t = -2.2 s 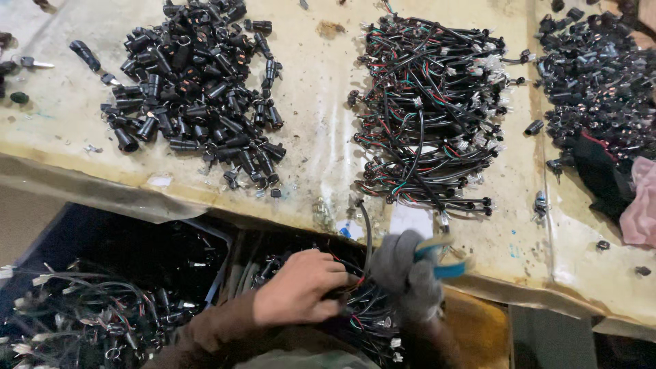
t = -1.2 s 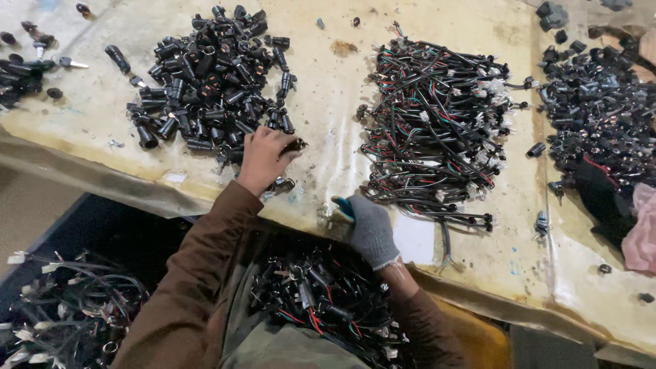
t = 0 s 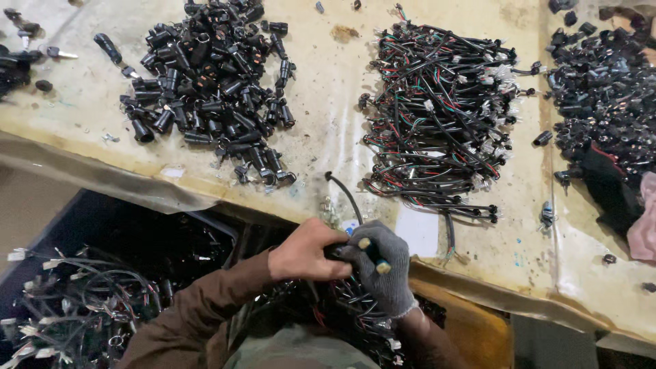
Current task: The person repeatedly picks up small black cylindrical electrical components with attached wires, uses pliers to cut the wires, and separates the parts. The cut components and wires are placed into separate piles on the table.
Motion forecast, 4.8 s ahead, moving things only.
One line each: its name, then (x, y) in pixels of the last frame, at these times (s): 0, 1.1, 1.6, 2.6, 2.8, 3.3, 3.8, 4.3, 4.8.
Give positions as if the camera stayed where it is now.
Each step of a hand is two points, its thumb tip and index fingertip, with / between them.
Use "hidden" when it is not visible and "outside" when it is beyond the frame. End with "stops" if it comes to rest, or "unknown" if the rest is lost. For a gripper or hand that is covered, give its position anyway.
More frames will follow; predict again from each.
blue-handled pliers: (373, 254) (383, 194) (418, 228) (388, 230) (424, 261) (376, 261) (443, 276) (434, 240) (392, 195)
black wire harness: (355, 209) (357, 332) hidden hidden hidden hidden hidden hidden hidden
black wire harness: hidden hidden hidden hidden (410, 205) (350, 217) (369, 243) (369, 270) (361, 309)
black lock cylinder: (273, 161) (273, 161) (275, 163) (330, 228) (344, 234) (334, 270) hidden hidden hidden
left hand: (345, 276)/(344, 259) (314, 351)/(336, 334) (294, 155)/(278, 144) (328, 222)/(342, 234) (350, 245)/(353, 240) (344, 288)/(340, 268) (362, 318)/(361, 296) (338, 323)/(345, 306) (315, 214)/(317, 187)
right hand: (339, 253)/(347, 241) (371, 195)/(384, 192) (390, 209)/(400, 207) (363, 227)/(373, 217) (378, 249)/(396, 241) (344, 267)/(348, 258) (449, 300)/(415, 297) (405, 234)/(403, 240) (375, 182)/(383, 177)

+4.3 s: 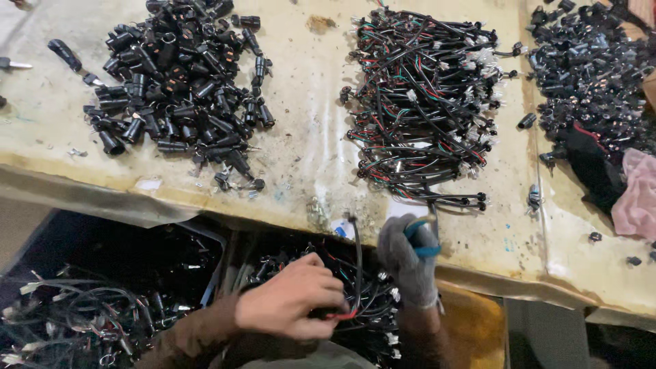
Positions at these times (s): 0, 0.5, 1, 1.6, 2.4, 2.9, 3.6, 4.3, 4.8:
blue-handled pliers: (422, 238) (378, 193) (349, 202) (422, 183) (356, 251) (429, 277) (351, 134) (334, 185) (337, 187)
black wire harness: (359, 272) (354, 313) (354, 313) (354, 313) hidden hidden hidden hidden hidden
black wire harness: hidden hidden hidden hidden (338, 205) (358, 235) hidden hidden hidden
black lock cylinder: hidden (259, 115) (274, 123) (308, 221) (321, 259) hidden hidden hidden hidden
black lock cylinder: hidden hidden hidden (301, 112) (301, 112) (301, 112) (301, 112) (302, 107) (310, 200)
left hand: (331, 329)/(337, 310) (301, 218)/(301, 189) (279, 136)/(272, 123) (302, 210)/(321, 210) (336, 274)/(326, 257) (356, 316)/(354, 292) (302, 338)/(344, 315) (296, 110)/(306, 97) (308, 187)/(325, 186)
right hand: (393, 234)/(391, 240) (360, 181)/(368, 175) (351, 213)/(353, 189) (403, 181)/(403, 181) (329, 256)/(337, 242) (433, 288)/(401, 292) (356, 139)/(360, 132) (338, 192)/(333, 173) (336, 191)/(341, 184)

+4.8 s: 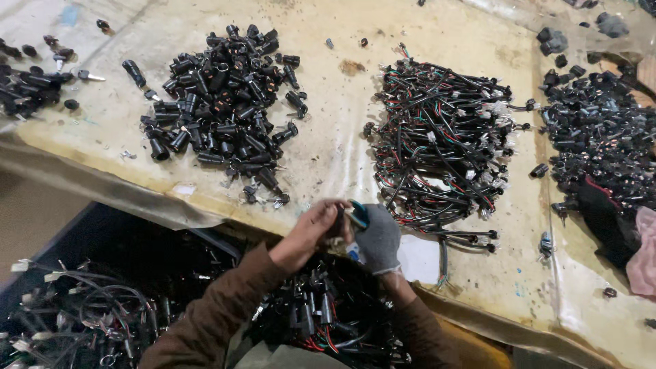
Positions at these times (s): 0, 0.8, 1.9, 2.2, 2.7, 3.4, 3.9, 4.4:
blue-handled pliers: (357, 214) (373, 309) (444, 326) (429, 247) (371, 187) (354, 215) (416, 256) (373, 275)
black wire harness: hidden (360, 243) (386, 274) (367, 327) hidden hidden hidden hidden
black lock cylinder: (336, 220) (350, 319) hidden hidden hidden hidden hidden hidden
black lock cylinder: (284, 134) (284, 134) (284, 134) (284, 134) (284, 134) (328, 172) (327, 251) (334, 278)
left hand: (331, 210)/(346, 211) (350, 331)/(348, 314) (360, 358)/(360, 333) (344, 352)/(357, 339) (324, 298)/(344, 267) (331, 182)/(326, 165) (343, 268)/(350, 251) (345, 293)/(339, 271)
right hand: (355, 217)/(361, 211) (349, 317)/(353, 299) (436, 308)/(406, 324) (409, 246)/(400, 264) (354, 190)/(361, 180) (355, 226)/(360, 212) (367, 248)/(376, 245) (345, 270)/(356, 263)

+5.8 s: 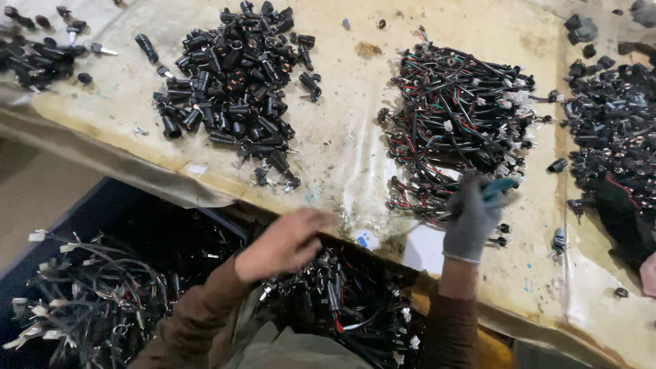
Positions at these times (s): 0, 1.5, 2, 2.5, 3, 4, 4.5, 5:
blue-handled pliers: (494, 192) (427, 264) (391, 275) (384, 276) (459, 309) (404, 231) (382, 225) (383, 219)
black wire harness: hidden (401, 199) (378, 228) (381, 226) (398, 252) hidden hidden hidden
black lock cylinder: (279, 163) (354, 229) (347, 269) (346, 275) hidden hidden hidden hidden
black lock cylinder: hidden (268, 154) (268, 154) (268, 154) (268, 154) (258, 151) (308, 165) (362, 211)
left hand: (312, 248)/(334, 221) (358, 243)/(365, 241) (354, 293)/(352, 273) (357, 295)/(351, 278) (372, 337)/(373, 315) (268, 170)/(264, 157) (314, 180)/(301, 145) (347, 197)/(372, 205)
right hand: (466, 181)/(464, 184) (387, 257)/(404, 250) (356, 271)/(362, 259) (359, 272)/(370, 269) (463, 317)/(426, 313) (387, 230)/(394, 222) (376, 229)/(385, 213) (377, 228)/(389, 217)

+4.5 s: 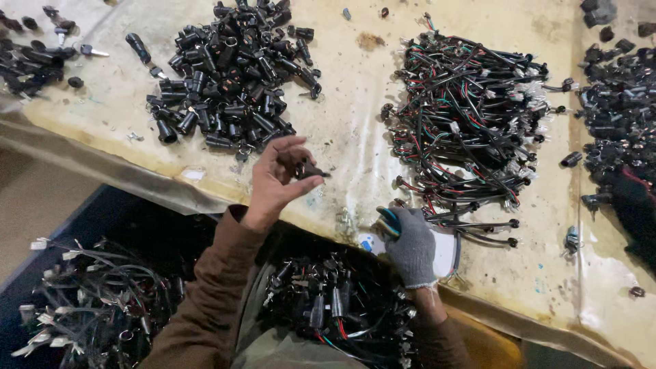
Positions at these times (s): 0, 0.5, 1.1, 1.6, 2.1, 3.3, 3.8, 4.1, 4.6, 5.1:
blue-handled pliers: (388, 222) (390, 215) (403, 295) (481, 310) (454, 297) (383, 216) (386, 221) (460, 298) (418, 282) (463, 335)
black wire harness: hidden hidden (365, 223) (379, 252) (375, 248) hidden hidden hidden hidden hidden
black wire harness: hidden hidden hidden hidden hidden hidden (424, 181) (405, 220) (368, 230) (374, 258)
black lock cylinder: (308, 170) (365, 216) (366, 294) hidden hidden hidden hidden hidden hidden hidden
black lock cylinder: hidden (274, 140) (274, 140) (274, 140) (274, 140) (313, 175) (348, 245) (359, 266) (363, 277) hidden
left hand: (316, 181)/(302, 144) (351, 197)/(377, 205) (368, 309)/(371, 291) (376, 324)/(378, 302) (376, 330)/(382, 305) (327, 187)/(312, 168) (345, 237)/(356, 247) (366, 281)/(372, 263) (369, 294)/(371, 274) (385, 339)/(380, 316)
right hand: (383, 227)/(392, 210) (384, 225)/(396, 213) (379, 293)/(382, 281) (487, 333)/(451, 315) (442, 299)/(426, 305) (383, 231)/(386, 209) (380, 224)/(389, 219) (397, 270)/(411, 264) (399, 281)/(397, 276) (448, 338)/(424, 335)

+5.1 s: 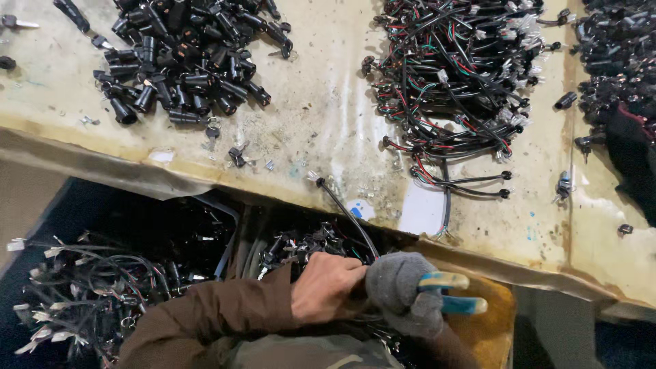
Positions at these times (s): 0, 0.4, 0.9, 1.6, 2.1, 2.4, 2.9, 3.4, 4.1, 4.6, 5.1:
blue-handled pliers: (449, 293) (463, 161) (558, 165) (376, 159) (385, 155) (386, 160) (386, 161) (392, 156) (393, 155) (388, 159) (391, 152)
black wire harness: (357, 223) (363, 324) hidden hidden hidden hidden hidden hidden hidden hidden hidden
black lock cylinder: hidden hidden hidden hidden (211, 130) (215, 131) (218, 137) (234, 146) (223, 141) (379, 164) hidden
left hand: (373, 301)/(367, 280) (329, 335)/(361, 316) (186, 76)/(139, 42) (250, 116)/(223, 86) (257, 142)/(246, 141) (252, 144)/(245, 144) (240, 141)/(235, 141) (239, 137)/(233, 134) (230, 133)/(225, 123) (386, 157)/(388, 157) outside
right hand: (435, 298)/(411, 296) (436, 160)/(442, 172) (529, 136)/(527, 140) (373, 162)/(377, 147) (378, 157)/(390, 146) (384, 164)/(391, 148) (381, 160)/(392, 152) (389, 159)/(398, 148) (386, 151)/(400, 149) (382, 159)/(394, 154) (389, 157)/(399, 144)

